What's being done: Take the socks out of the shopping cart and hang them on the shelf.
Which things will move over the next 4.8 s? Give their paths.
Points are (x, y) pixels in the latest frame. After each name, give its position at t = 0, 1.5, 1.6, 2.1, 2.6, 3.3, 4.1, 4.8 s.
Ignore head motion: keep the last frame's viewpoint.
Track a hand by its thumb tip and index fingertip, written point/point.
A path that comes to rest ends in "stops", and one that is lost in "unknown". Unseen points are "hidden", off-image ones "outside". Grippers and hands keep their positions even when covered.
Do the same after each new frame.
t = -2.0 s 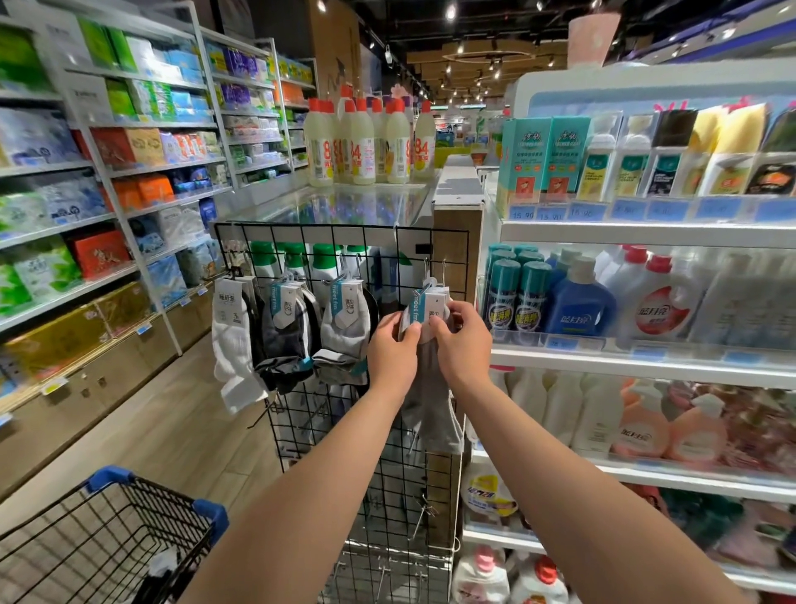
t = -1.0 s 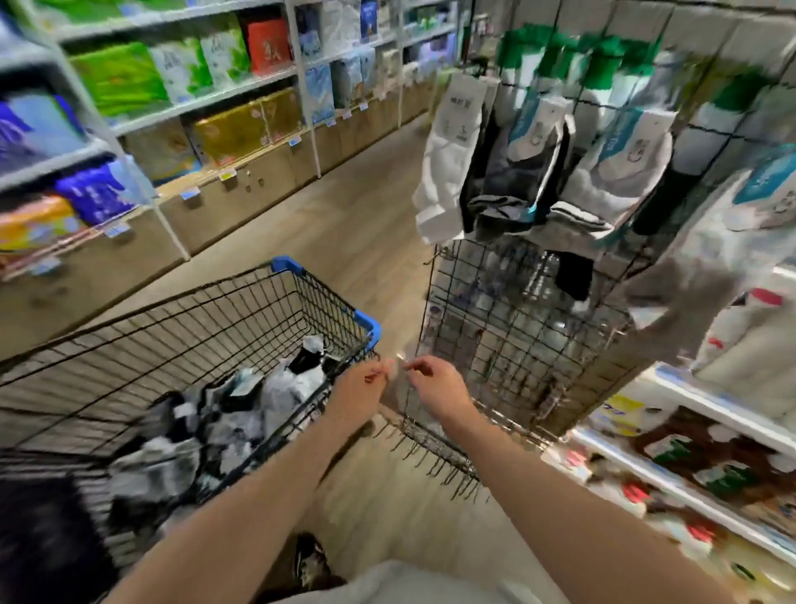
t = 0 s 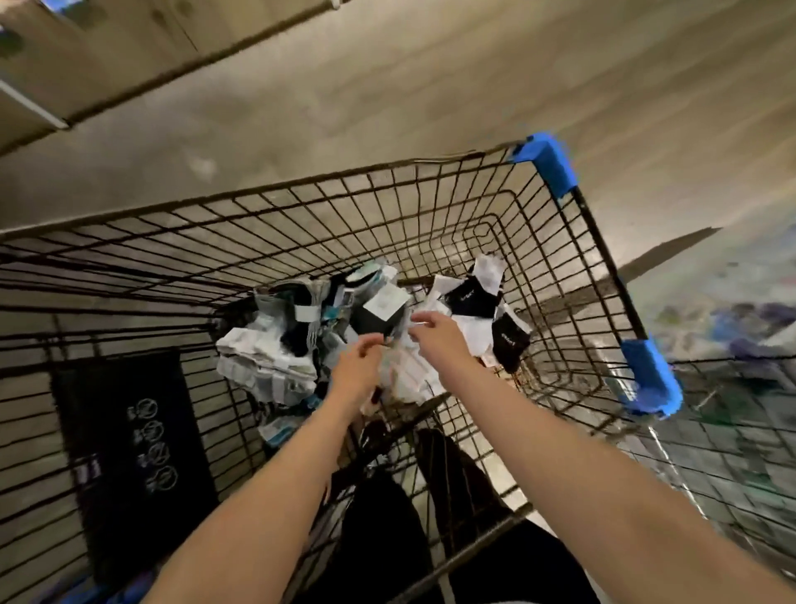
grey striped sock pack: (379, 314) (399, 345) (398, 344) (387, 342) (377, 334) (453, 415) outside outside
white sock pack with dark stripes: (425, 334) (432, 332) (428, 332) (418, 322) (422, 324) (530, 493) outside outside
left hand: (378, 345)/(388, 340) (397, 314)/(388, 309) (397, 314)/(387, 309) (377, 312)/(364, 307) (372, 290)/(367, 278) (469, 402)/(464, 363) outside outside
right hand: (414, 332)/(408, 322) (421, 327)/(442, 320) (419, 324)/(446, 321) (415, 312)/(421, 296) (395, 285)/(410, 262) (577, 418)/(577, 420) outside outside

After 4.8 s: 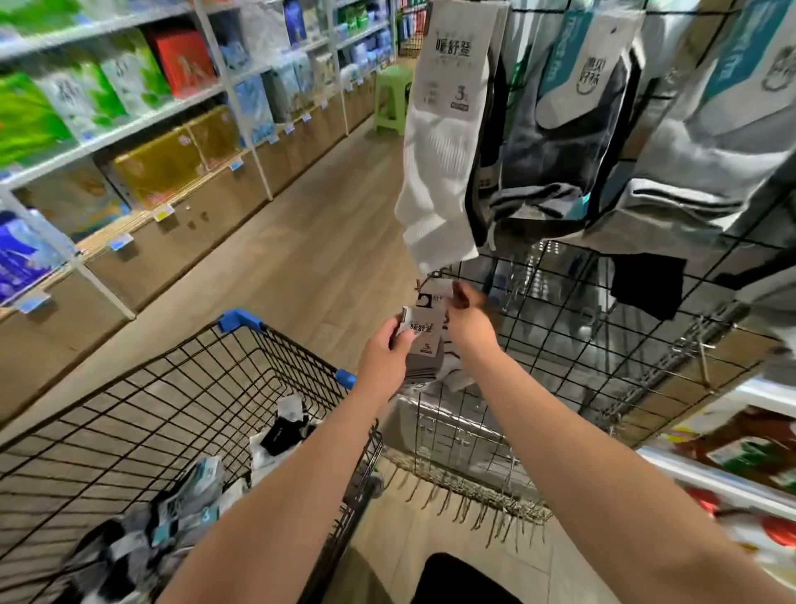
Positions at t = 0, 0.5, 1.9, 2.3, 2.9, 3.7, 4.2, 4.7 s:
grey striped sock pack: (423, 345) (424, 341) (434, 316) (435, 313) (435, 323) (436, 321) (438, 337) (438, 337)
white sock pack with dark stripes: (448, 336) (447, 339) (422, 349) (422, 349) (422, 349) (422, 349) (422, 349) hidden
left hand: (409, 329)/(409, 315) (411, 327)/(416, 314) (415, 307)/(416, 290) (422, 314)/(424, 290) (419, 329)/(411, 297) (421, 298)/(418, 295) (393, 344)/(393, 335) (252, 485)/(259, 476)
right hand: (446, 300)/(446, 282) (449, 299)/(450, 286) (443, 300)/(453, 294) (441, 319)/(447, 299) (443, 314)/(458, 293) (448, 306)/(453, 296) (428, 348)/(417, 341) (280, 439)/(269, 437)

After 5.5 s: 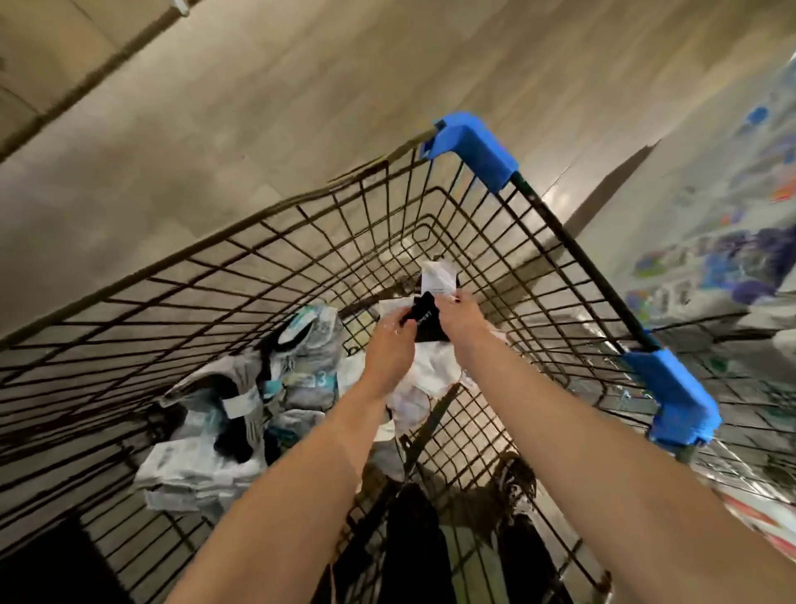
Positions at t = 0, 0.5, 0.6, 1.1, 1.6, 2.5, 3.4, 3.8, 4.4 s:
grey sock pack with white label: (396, 314) (397, 326) (395, 330) (361, 386) (374, 392) (356, 407) outside outside outside
white and black sport sock pack: (430, 311) (430, 331) (423, 337) (397, 367) (394, 360) (398, 430) outside outside outside
left hand: (410, 322)/(415, 312) (417, 323)/(427, 334) (409, 327)/(415, 322) (359, 383)/(347, 376) (357, 367)/(342, 349) (333, 388)/(323, 362) outside outside outside
right hand: (438, 296)/(448, 293) (434, 312)/(445, 309) (427, 314)/(435, 307) (402, 365)/(395, 359) (390, 352)/(418, 338) (383, 389)/(403, 374) outside outside outside

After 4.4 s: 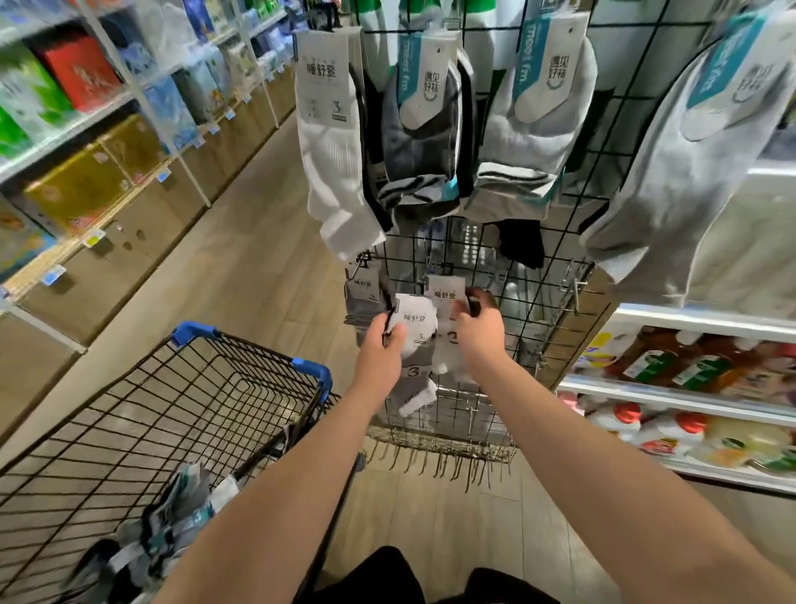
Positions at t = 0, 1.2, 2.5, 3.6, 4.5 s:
grey sock pack with white label: (414, 349) (424, 329) (427, 316) (420, 340) (420, 340)
left hand: (400, 323)/(401, 315) (405, 316)/(410, 309) (398, 295)/(407, 278) (361, 374)/(370, 373) (165, 548)/(179, 539)
right hand: (467, 310)/(468, 289) (445, 296)/(439, 284) (435, 289)/(443, 283) (381, 376)/(369, 374) (187, 496)/(185, 494)

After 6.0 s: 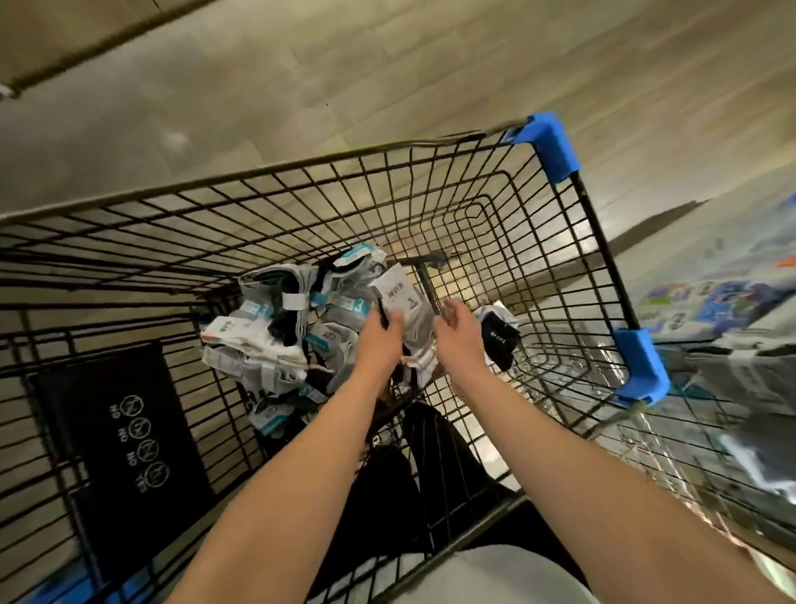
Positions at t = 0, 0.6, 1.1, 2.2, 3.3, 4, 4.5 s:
pale grey sock pack with white label: (408, 318) (442, 330) (426, 318) (446, 307) (603, 557) outside outside
black sport sock pack: (499, 336) (490, 325) (465, 327) (464, 328) (632, 603) outside outside
left hand: (397, 310)/(395, 306) (442, 316)/(438, 304) (420, 315)/(416, 301) (447, 296)/(441, 284) (582, 493)/(601, 465) outside outside
right hand: (436, 316)/(437, 300) (492, 314)/(512, 318) (449, 315)/(445, 319) (463, 295)/(473, 281) (750, 551)/(790, 512) outside outside

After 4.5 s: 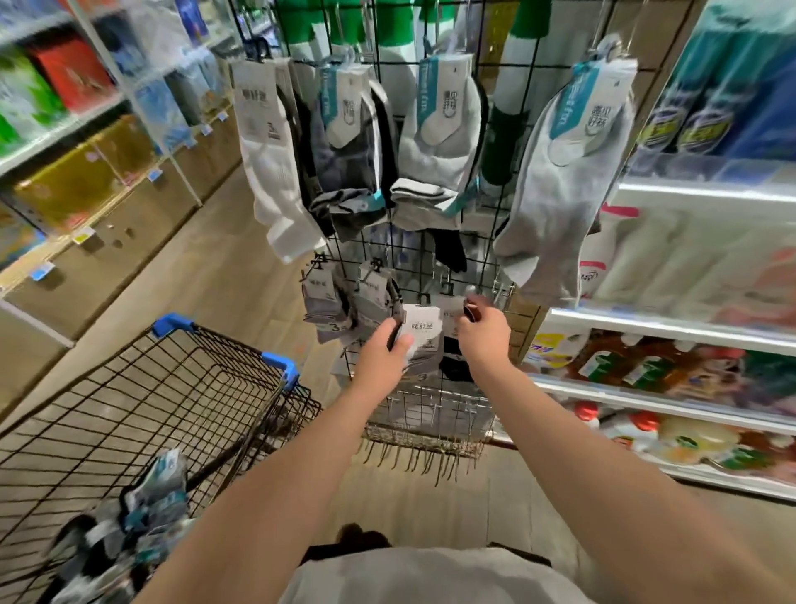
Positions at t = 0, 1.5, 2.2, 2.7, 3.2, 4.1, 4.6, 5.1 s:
pale grey sock pack with white label: (420, 339) (425, 322) (427, 312) (423, 311) (411, 327) hidden hidden hidden
black sport sock pack: (453, 339) (450, 320) (451, 311) (451, 304) hidden hidden hidden hidden
dark grey sock pack with white band: (90, 539) (90, 539) (90, 539) (90, 539) (90, 539) (90, 539) (99, 535) (120, 541)
left hand: (408, 331)/(404, 323) (413, 316)/(424, 299) (423, 299)/(422, 296) (408, 322)/(407, 322) (258, 434)/(273, 429) (53, 567)/(61, 555) (79, 554)/(91, 544) (86, 546)/(92, 544)
right hand: (462, 316)/(466, 297) (462, 305)/(463, 289) (450, 305)/(451, 293) (435, 333)/(435, 323) (292, 416)/(284, 418) (76, 535)/(81, 536) (83, 543)/(120, 512) (114, 532)/(123, 537)

